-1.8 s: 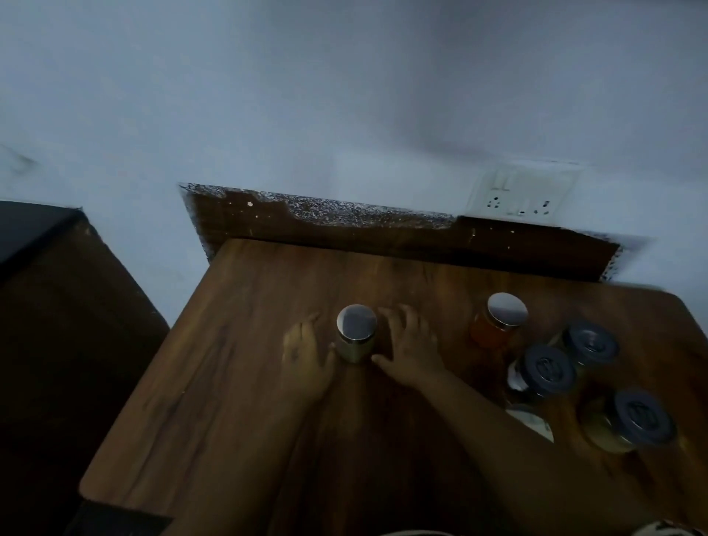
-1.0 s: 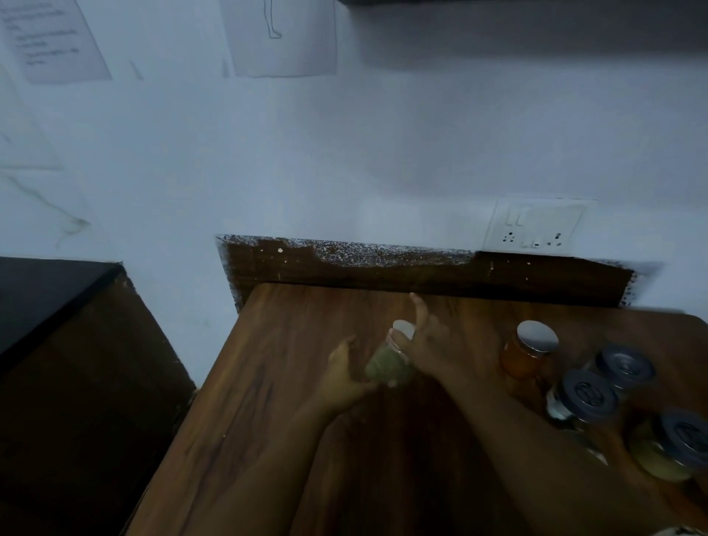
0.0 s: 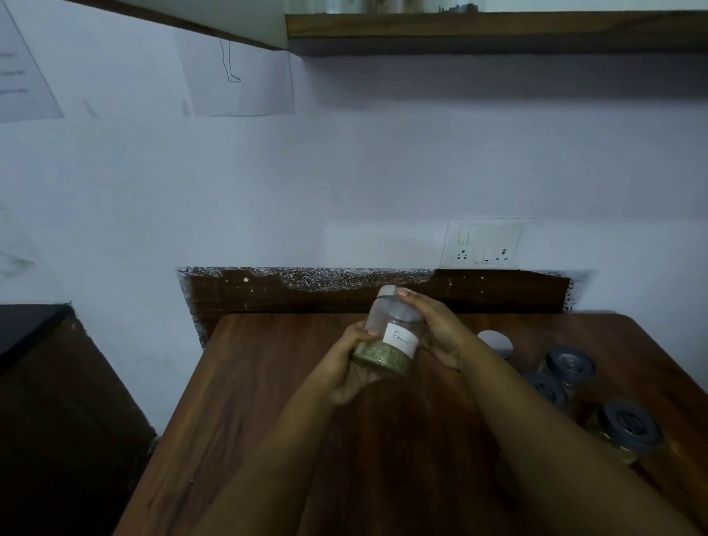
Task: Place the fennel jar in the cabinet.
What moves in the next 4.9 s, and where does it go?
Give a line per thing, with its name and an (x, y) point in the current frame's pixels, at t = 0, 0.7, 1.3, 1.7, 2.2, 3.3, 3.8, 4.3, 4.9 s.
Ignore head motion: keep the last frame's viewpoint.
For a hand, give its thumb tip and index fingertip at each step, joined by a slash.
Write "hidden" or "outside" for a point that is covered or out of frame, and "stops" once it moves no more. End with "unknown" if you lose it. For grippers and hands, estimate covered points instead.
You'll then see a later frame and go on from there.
steel-lidded jar of green fennel: (391, 332) (439, 322) (554, 318) (606, 313) outside outside outside stops
left hand: (384, 337)/(386, 327) (461, 362)/(429, 322) (582, 370)/(533, 316) (652, 370)/(569, 307) outside/(633, 114) (541, 28)/(501, 32) stops
right hand: (393, 293)/(386, 297) (432, 277)/(422, 291) (559, 267)/(511, 278) (603, 272)/(553, 270) outside/(660, 74) outside outside outside outside

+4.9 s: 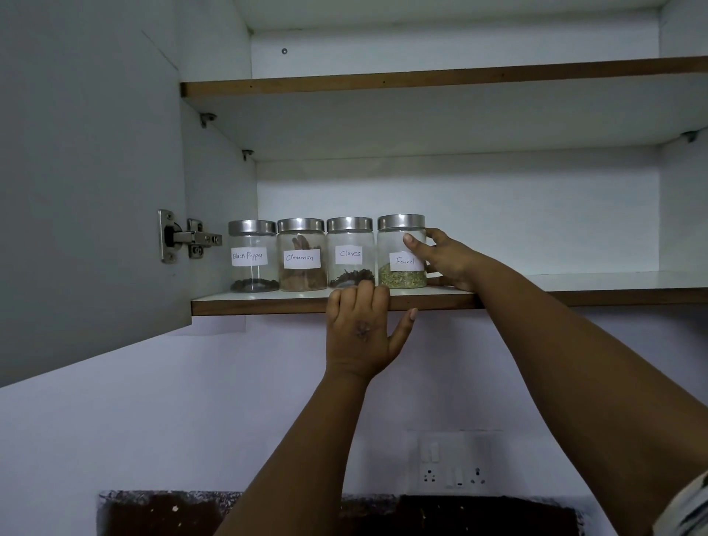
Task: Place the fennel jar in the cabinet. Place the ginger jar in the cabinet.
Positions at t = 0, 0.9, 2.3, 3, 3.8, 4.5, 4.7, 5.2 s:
left hand: (405, 303)/(377, 299) (402, 305)/(379, 302) outside outside outside outside outside outside
right hand: (403, 236)/(417, 232) (449, 262)/(478, 261) outside outside outside outside outside outside

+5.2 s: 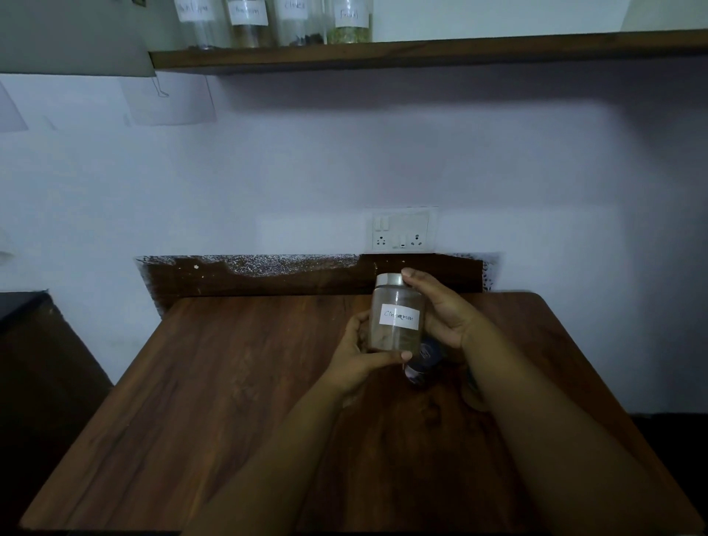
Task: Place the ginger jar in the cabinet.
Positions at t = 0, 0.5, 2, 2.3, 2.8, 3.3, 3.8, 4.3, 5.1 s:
steel-lidded jar of brown powder: (396, 316) (398, 270) outside outside (405, 5) stops
left hand: (410, 362)/(383, 317) (404, 309)/(383, 268) (429, 15)/outside (384, 39)/(369, 57) (384, 40)/(369, 55) (379, 41)/(369, 54) (380, 46)/(370, 56) (380, 107)/(368, 76) (366, 327)/(352, 310)
right hand: (398, 277)/(391, 278) (394, 229)/(385, 240) outside outside outside outside outside (425, 59)/(445, 32) (385, 330)/(409, 307)

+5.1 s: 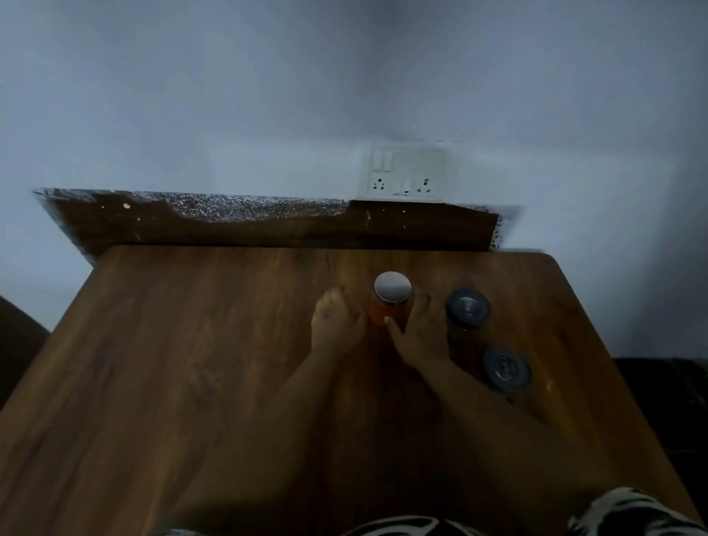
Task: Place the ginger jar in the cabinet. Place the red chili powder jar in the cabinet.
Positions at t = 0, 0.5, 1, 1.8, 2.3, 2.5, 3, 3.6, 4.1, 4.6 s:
steel-lidded jar of red chili powder: (391, 298) (385, 288) (381, 274) (371, 263) (421, 210) (505, 97) hidden outside outside outside
left hand: (362, 312)/(343, 286) (359, 300)/(337, 278) (377, 276)/(371, 269) (379, 297)/(353, 234) (436, 249)/(401, 187) (520, 152)/(459, 92) outside outside outside outside
right hand: (386, 316)/(418, 286) (374, 292)/(389, 259) (388, 238)/(383, 244) (375, 212)/(369, 220) (429, 143)/(416, 160) (530, 5)/(500, 30) unknown

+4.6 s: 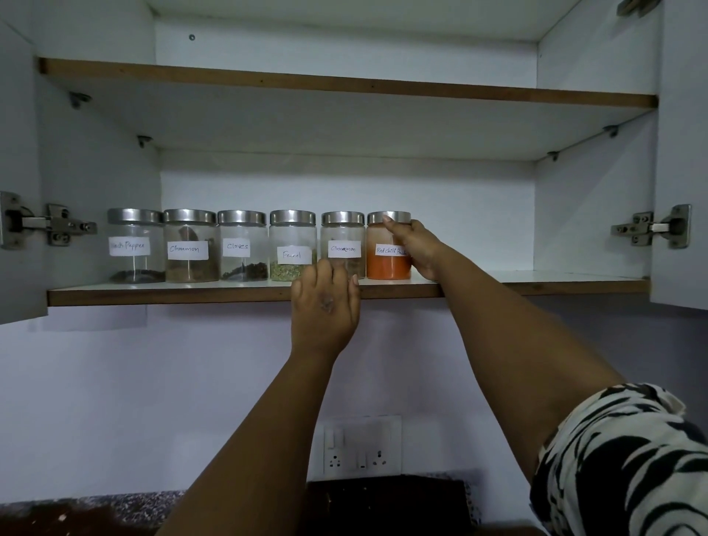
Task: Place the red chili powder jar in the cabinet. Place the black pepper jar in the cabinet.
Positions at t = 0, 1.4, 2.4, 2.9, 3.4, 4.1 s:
gray-lidded black pepper jar: hidden outside outside outside (339, 516) (462, 268)
left hand: (346, 277)/(337, 278) outside outside outside outside/(334, 515) (478, 312)/(435, 270)
right hand: (379, 218)/(393, 224) outside outside (323, 507)/(340, 509) (345, 467)/(346, 469) (476, 223)/(472, 229)

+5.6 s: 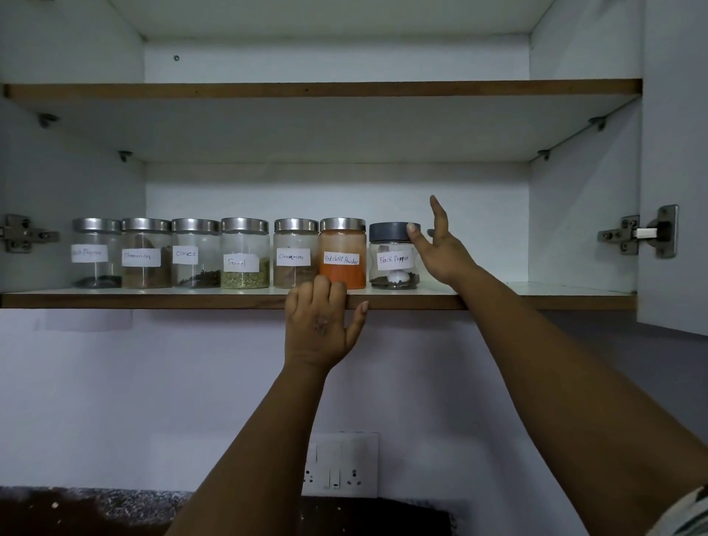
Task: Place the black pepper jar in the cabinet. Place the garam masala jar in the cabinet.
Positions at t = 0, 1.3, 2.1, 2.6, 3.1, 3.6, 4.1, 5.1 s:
gray-lidded garam masala jar: hidden outside outside outside outside outside outside (457, 237)
left hand: (358, 297)/(334, 298) outside outside outside outside outside outside (471, 272)/(435, 233)
right hand: (409, 225)/(431, 198) outside outside outside outside outside outside (439, 248)/(501, 204)

